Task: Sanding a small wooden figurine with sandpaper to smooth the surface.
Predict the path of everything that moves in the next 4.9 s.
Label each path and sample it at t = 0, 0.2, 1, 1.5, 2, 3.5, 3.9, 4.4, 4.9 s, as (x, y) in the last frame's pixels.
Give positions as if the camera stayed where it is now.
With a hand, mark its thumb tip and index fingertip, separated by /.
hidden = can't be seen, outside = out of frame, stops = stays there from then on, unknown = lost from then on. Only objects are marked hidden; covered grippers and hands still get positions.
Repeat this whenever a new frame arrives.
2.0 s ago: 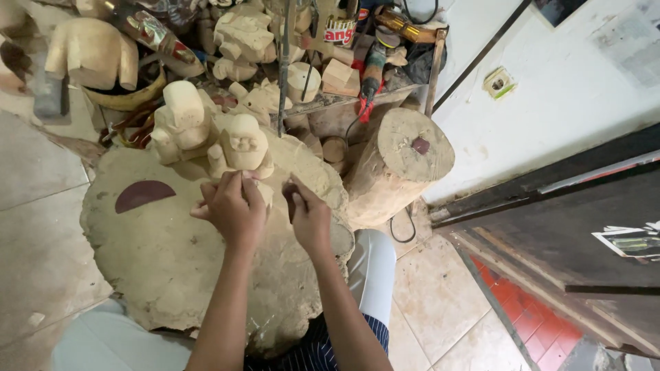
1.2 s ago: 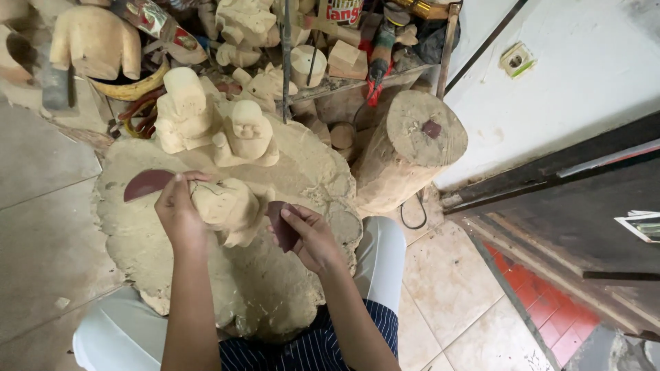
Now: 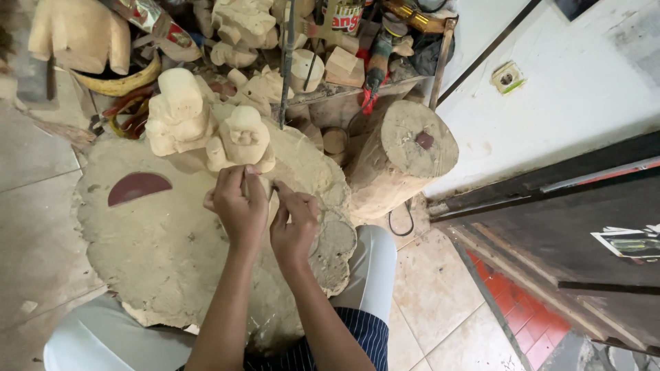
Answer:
small wooden figurine with dark line markings: (267, 200) (266, 196) (256, 208) (255, 199) (254, 196) (261, 198) (260, 202) (259, 199) (257, 204)
maroon sandpaper piece with white backing: (275, 189) (283, 196) (276, 208) (270, 202) (267, 203) (288, 205) (276, 192) (275, 188) (260, 182)
left hand: (250, 171)/(259, 176) (249, 172)/(259, 175) (235, 169)/(255, 184) (221, 183)/(254, 181) (225, 180)/(248, 179) (232, 180)/(245, 180) (243, 192)/(241, 175) (230, 178)/(261, 173) (227, 177)/(257, 172)
right hand: (281, 197)/(278, 181) (286, 192)/(286, 183) (286, 208)/(276, 191) (274, 226)/(275, 197) (272, 223)/(272, 193) (299, 204)/(299, 187) (283, 199)/(275, 181) (278, 206)/(275, 176) (274, 196)/(255, 176)

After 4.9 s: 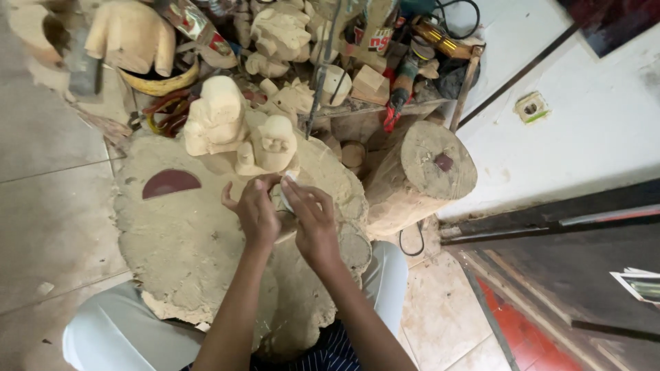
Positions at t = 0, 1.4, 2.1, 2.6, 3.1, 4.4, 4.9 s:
left hand: (256, 183)/(283, 181) (259, 181)/(288, 179) (262, 179)/(282, 186) (264, 180)/(284, 179) (264, 184)/(281, 186) (283, 195)/(285, 182) (288, 192)/(288, 182)
right hand: (299, 205)/(284, 185) (312, 223)/(281, 200) (298, 204)/(274, 186) (301, 206)/(280, 188) (298, 201)/(278, 185) (312, 233)/(290, 209) (300, 227)/(283, 208)

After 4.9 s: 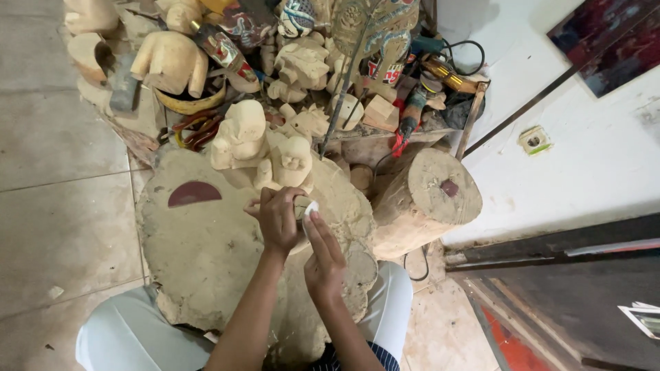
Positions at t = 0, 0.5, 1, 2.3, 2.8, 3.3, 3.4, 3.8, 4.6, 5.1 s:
maroon sandpaper piece with white backing: (310, 210) (314, 205) (315, 209) (317, 212) (322, 221) (320, 203) (322, 214) (321, 214) (319, 217) (318, 208)
left hand: (307, 204)/(306, 196) (290, 196)/(307, 195) (294, 198)/(308, 195) stops
right hand: (318, 236)/(303, 217) (322, 230)/(309, 212) (322, 234)/(308, 216) (325, 240)/(312, 219) (329, 237)/(326, 218) (326, 223)/(321, 203) (324, 234)/(321, 214) (330, 230)/(326, 211) (326, 235)/(320, 212) (326, 226)/(320, 206)

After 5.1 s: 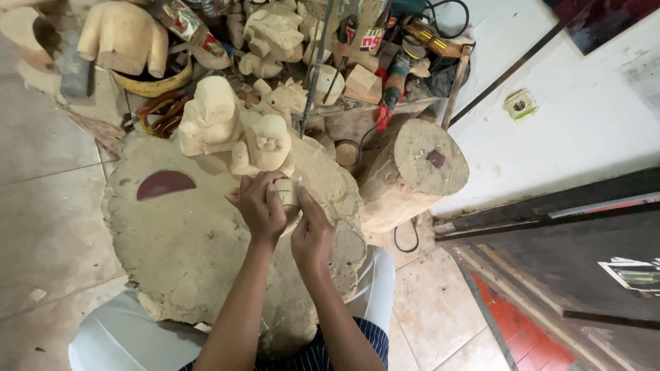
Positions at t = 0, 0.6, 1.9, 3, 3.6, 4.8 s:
maroon sandpaper piece with white backing: (299, 191) (302, 188) (308, 197) (306, 186) (308, 190) (306, 178)
right hand: (309, 209)/(300, 189) (310, 207)/(303, 186) (313, 215)/(305, 195) (315, 198)/(306, 180) (316, 207)/(308, 189) (317, 197)/(308, 177)

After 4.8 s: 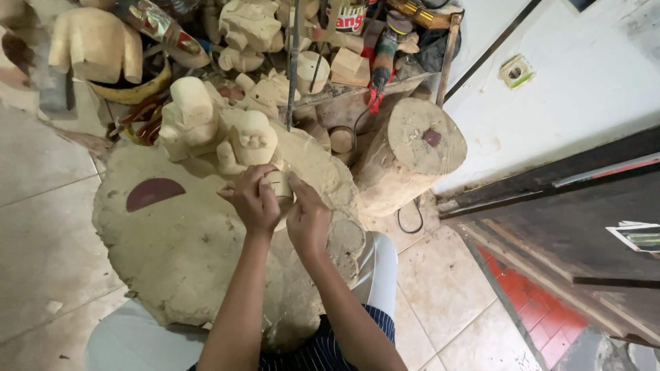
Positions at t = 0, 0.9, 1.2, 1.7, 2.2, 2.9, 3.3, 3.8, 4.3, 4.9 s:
small wooden figurine with dark line markings: (278, 193) (280, 195) (281, 195) (279, 194) (280, 197) (255, 211) (251, 221) (266, 221) (273, 227) (274, 238)
maroon sandpaper piece with white backing: (289, 177) (289, 181) (290, 183) (287, 181) (290, 177) (309, 213) (302, 221) (303, 221) (291, 217) (289, 217)
left hand: (268, 180)/(278, 169) (266, 182)/(276, 173) (267, 181)/(277, 174) (266, 178)/(275, 171) (267, 183)/(278, 173) (225, 196)/(245, 187) (221, 208)/(237, 200) (249, 211)/(258, 200) (268, 218)/(268, 208) (269, 208)/(284, 202)
right hand: (302, 195)/(291, 176) (303, 199)/(291, 179) (303, 200)/(290, 182) (301, 194)/(290, 177) (297, 183)/(286, 164) (310, 212)/(307, 202) (304, 218)/(301, 208) (303, 219)/(302, 208) (297, 222)/(290, 208) (297, 231)/(291, 212)

